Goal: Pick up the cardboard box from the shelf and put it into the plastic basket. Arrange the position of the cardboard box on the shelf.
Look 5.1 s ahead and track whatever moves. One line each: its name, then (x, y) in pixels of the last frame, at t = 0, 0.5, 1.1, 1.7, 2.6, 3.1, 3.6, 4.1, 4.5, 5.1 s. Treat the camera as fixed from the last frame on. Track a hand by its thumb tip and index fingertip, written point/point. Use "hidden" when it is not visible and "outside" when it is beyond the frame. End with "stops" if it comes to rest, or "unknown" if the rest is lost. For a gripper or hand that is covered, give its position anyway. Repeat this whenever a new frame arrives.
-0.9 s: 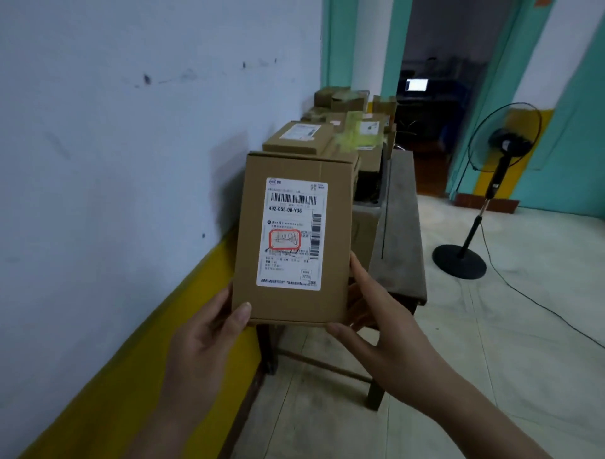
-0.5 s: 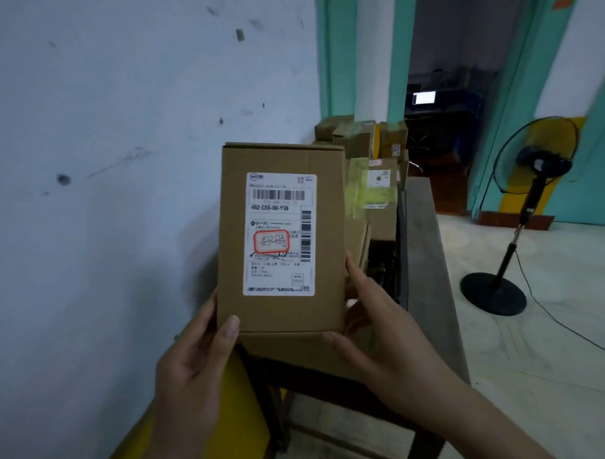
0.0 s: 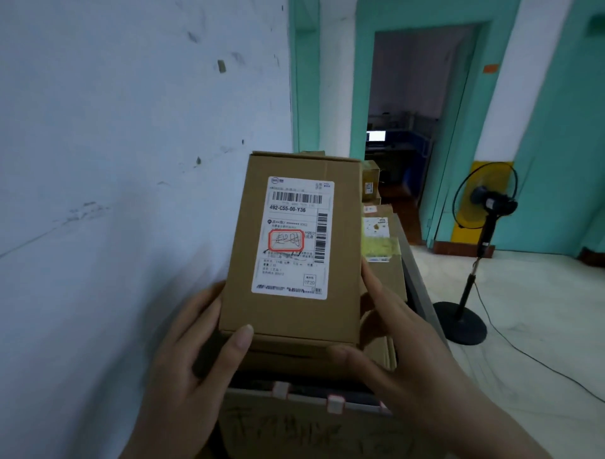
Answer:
flat brown cardboard box with red-circled label: (293, 248) (285, 250) (290, 263) (295, 266) hidden hidden hidden hidden hidden hidden
left hand: (243, 332)/(246, 285) (239, 282)/(253, 267) (241, 294)/(242, 267) outside unknown
right hand: (341, 360)/(367, 245) (312, 289)/(316, 242) (325, 305)/(338, 254) outside unknown

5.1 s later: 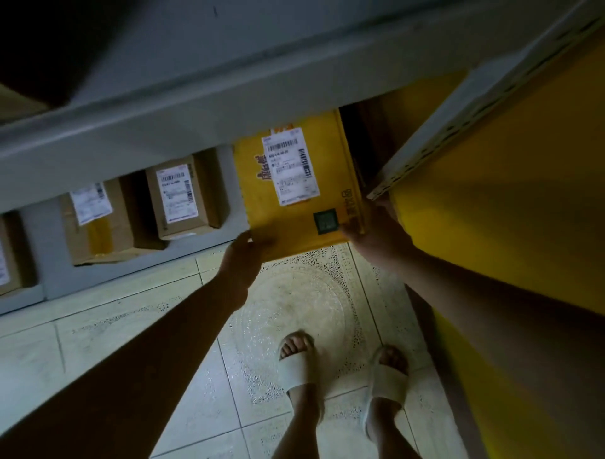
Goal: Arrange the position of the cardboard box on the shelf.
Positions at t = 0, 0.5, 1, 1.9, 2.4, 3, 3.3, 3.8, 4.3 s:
yellow cardboard box with white label: (298, 185) (305, 299) hidden hidden hidden hidden hidden hidden (287, 296)
left hand: (271, 244)/(265, 232) (258, 409)/(258, 382) unknown
right hand: (336, 223)/(349, 206) (383, 405)/(387, 356) unknown

